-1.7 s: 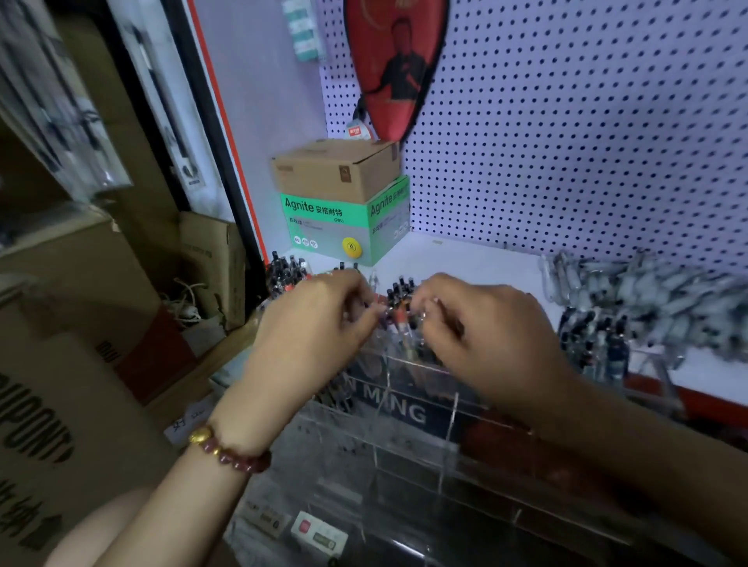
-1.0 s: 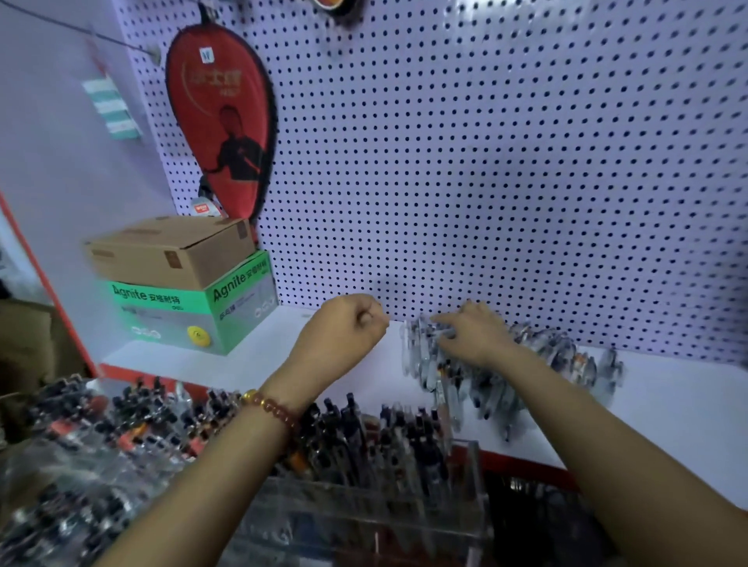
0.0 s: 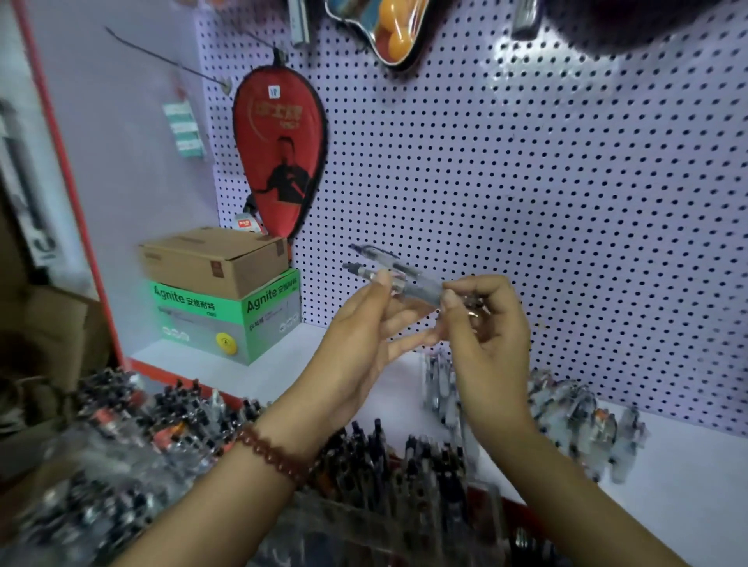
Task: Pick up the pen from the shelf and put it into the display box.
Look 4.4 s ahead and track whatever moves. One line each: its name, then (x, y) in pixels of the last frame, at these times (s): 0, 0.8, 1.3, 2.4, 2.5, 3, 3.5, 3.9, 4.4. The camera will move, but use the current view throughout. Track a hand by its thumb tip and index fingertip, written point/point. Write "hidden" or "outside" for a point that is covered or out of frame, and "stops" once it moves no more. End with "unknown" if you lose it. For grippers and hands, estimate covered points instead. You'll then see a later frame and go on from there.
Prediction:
pair of clear gel pens: (409, 281) (157, 441) (150, 484) (160, 548) (159, 547) (166, 544) hidden hidden hidden
left hand: (389, 272)/(424, 287) (150, 416)/(196, 438) (101, 473)/(126, 507) (153, 561)/(135, 497) (154, 552)/(136, 496) (152, 532)/(118, 517) (145, 544)/(120, 510) (142, 528)/(79, 511) (296, 390)/(295, 383)
right hand: (449, 290)/(448, 290) (179, 475)/(189, 448) (122, 488)/(128, 501) (153, 562)/(178, 551) (160, 551)/(177, 550) (177, 543)/(175, 500) (180, 561)/(167, 536) (154, 548)/(163, 545) (343, 329)/(337, 340)

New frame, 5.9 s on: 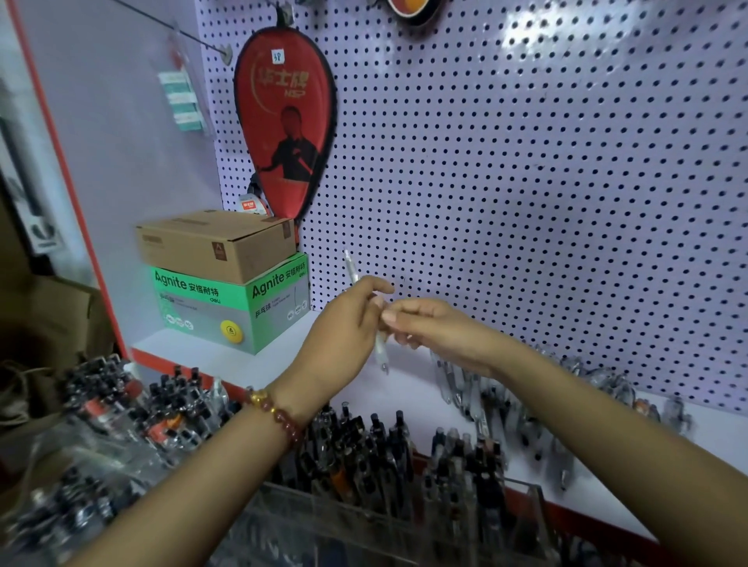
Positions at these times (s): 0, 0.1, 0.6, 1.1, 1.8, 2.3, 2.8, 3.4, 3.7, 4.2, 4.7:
clear white pen: (367, 313) (358, 307) (350, 283) (350, 280) (310, 252) (176, 342) (147, 446) (149, 545) (145, 560) outside outside
clear gel pen: hidden (442, 380) (443, 375) (438, 370) (313, 215) (159, 360) (126, 470) (135, 556) outside (165, 566) hidden
left hand: (376, 295)/(396, 289) (365, 294)/(389, 294) (347, 305)/(382, 294) (348, 305)/(382, 297) (316, 224)/(328, 207) (169, 350)/(196, 333) (157, 446)/(155, 453) (110, 518)/(135, 497) (118, 542)/(145, 514) (139, 566)/(150, 535) (133, 545)/(138, 545)
right hand: (380, 321)/(382, 331) (402, 345)/(405, 350) (434, 399)/(431, 371) (433, 389)/(438, 376) (346, 256)/(340, 271) (195, 330)/(218, 314) (164, 401)/(154, 416) (131, 505)/(152, 508) (128, 555)/(156, 540) outside/(175, 561) (176, 562)/(170, 539)

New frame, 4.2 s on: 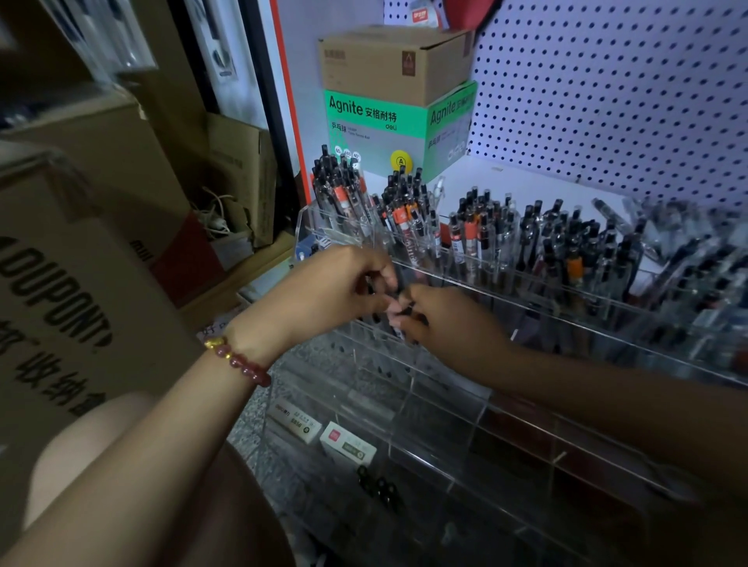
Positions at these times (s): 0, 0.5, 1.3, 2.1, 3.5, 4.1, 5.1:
clear gel pen: (614, 217) (614, 217) (614, 217) (625, 176) outside (492, 148) (410, 303)
clear gel pen: hidden hidden hidden (656, 217) outside (541, 129) (416, 309)
left hand: (391, 307)/(395, 289) (378, 296)/(384, 296) (651, 142)/(658, 150) (619, 137)/(627, 152) (701, 5)/(662, 54) (500, 191)/(476, 198) (375, 313)/(385, 287)
right hand: (389, 316)/(401, 316) (404, 315)/(394, 302) outside/(740, 106) (625, 176)/(655, 180) (709, 7)/(690, 34) (508, 101)/(503, 118) (385, 296)/(400, 289)

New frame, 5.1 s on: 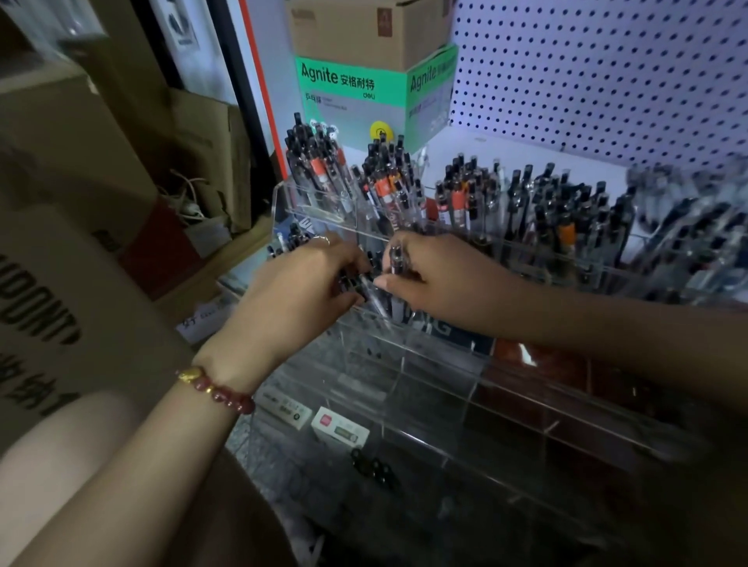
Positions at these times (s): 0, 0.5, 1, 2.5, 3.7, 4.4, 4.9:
clear gel pen with black clip: hidden hidden hidden hidden outside (691, 56) (665, 44)
left hand: (361, 292)/(370, 265) (379, 275)/(367, 248) (384, 266)/(382, 258) (447, 149)/(436, 166) (666, 89)/(657, 119) (658, 90)/(664, 81) (641, 78)/(639, 79)
right hand: (370, 274)/(386, 266) (403, 292)/(383, 253) (409, 282)/(391, 255) (533, 141)/(513, 141) (713, 131)/(701, 149) outside (598, 195)/(603, 196)

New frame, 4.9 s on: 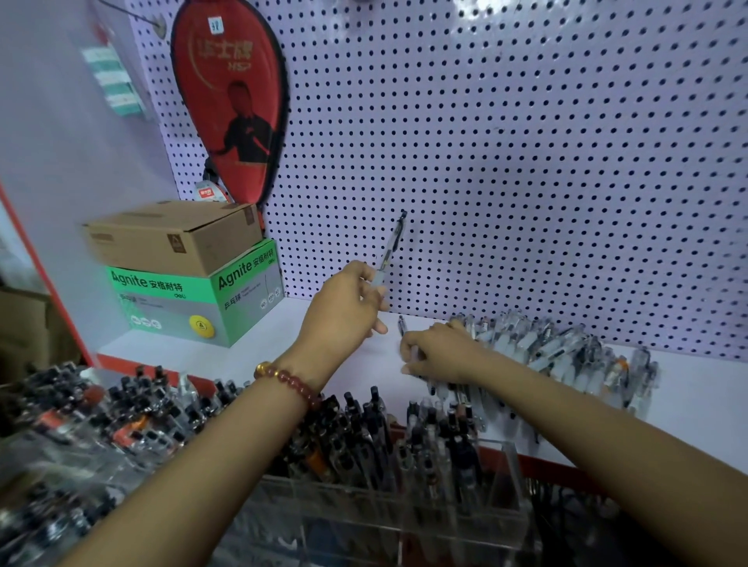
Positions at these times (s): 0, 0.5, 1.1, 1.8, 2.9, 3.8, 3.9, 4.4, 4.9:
clear gel pen with black clip: (387, 257) (378, 225) (224, 268) (151, 463) (165, 545) (178, 533) (177, 535) (172, 529) hidden
clear gel pen: (407, 340) (426, 242) (209, 274) (52, 563) outside outside outside outside hidden
left hand: (380, 282)/(380, 280) (379, 257)/(382, 265) (249, 316)/(268, 307) (109, 503)/(107, 483) (129, 559)/(152, 501) (170, 556)/(122, 508) (171, 545)/(120, 512) (161, 542)/(129, 514) (152, 566)/(124, 504)
right hand: (400, 361)/(406, 359) (429, 277)/(432, 261) (219, 369)/(231, 290) (109, 471)/(165, 499) (130, 557)/(166, 556) (153, 557)/(200, 539) (161, 551)/(196, 531) (154, 549)/(188, 520) (167, 541)/(177, 487)

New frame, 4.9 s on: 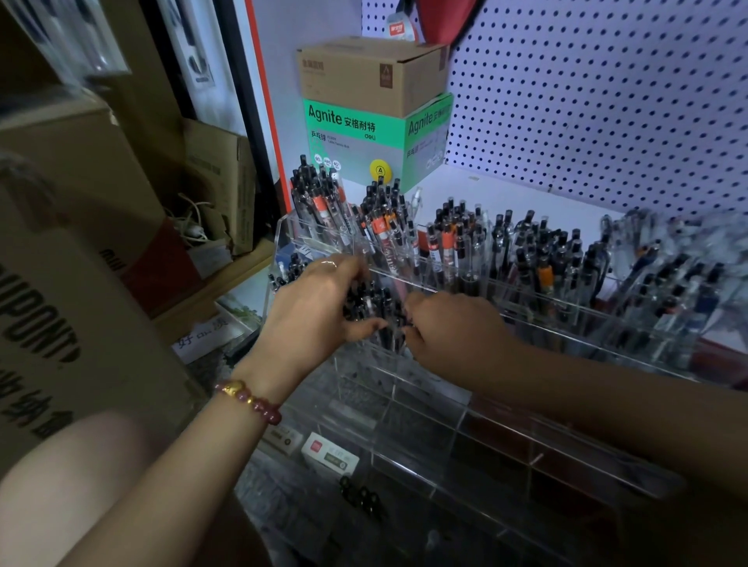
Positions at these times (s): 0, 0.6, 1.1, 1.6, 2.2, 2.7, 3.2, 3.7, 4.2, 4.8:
clear gel pen: hidden hidden hidden hidden (617, 239) (617, 239) (618, 243) (602, 118) (608, 114) (635, 63)
clear gel pen: hidden hidden hidden hidden hidden hidden hidden (657, 218) (604, 237) (696, 73)
left hand: (387, 322)/(366, 277) (382, 319)/(379, 300) (384, 318)/(391, 279) (381, 327)/(388, 297) (547, 135)/(548, 143) (621, 182)/(613, 195) (608, 184)/(612, 202) (622, 132)/(653, 116) (596, 140)/(617, 148) (650, 106)/(655, 115)
right hand: (399, 309)/(396, 280) (395, 324)/(392, 322) (432, 322)/(408, 305) (438, 320)/(419, 312) (681, 94)/(657, 120) (637, 249)/(598, 235) (636, 255)/(612, 252) (606, 158)/(627, 161) (589, 246)/(600, 254) (660, 92)/(635, 96)

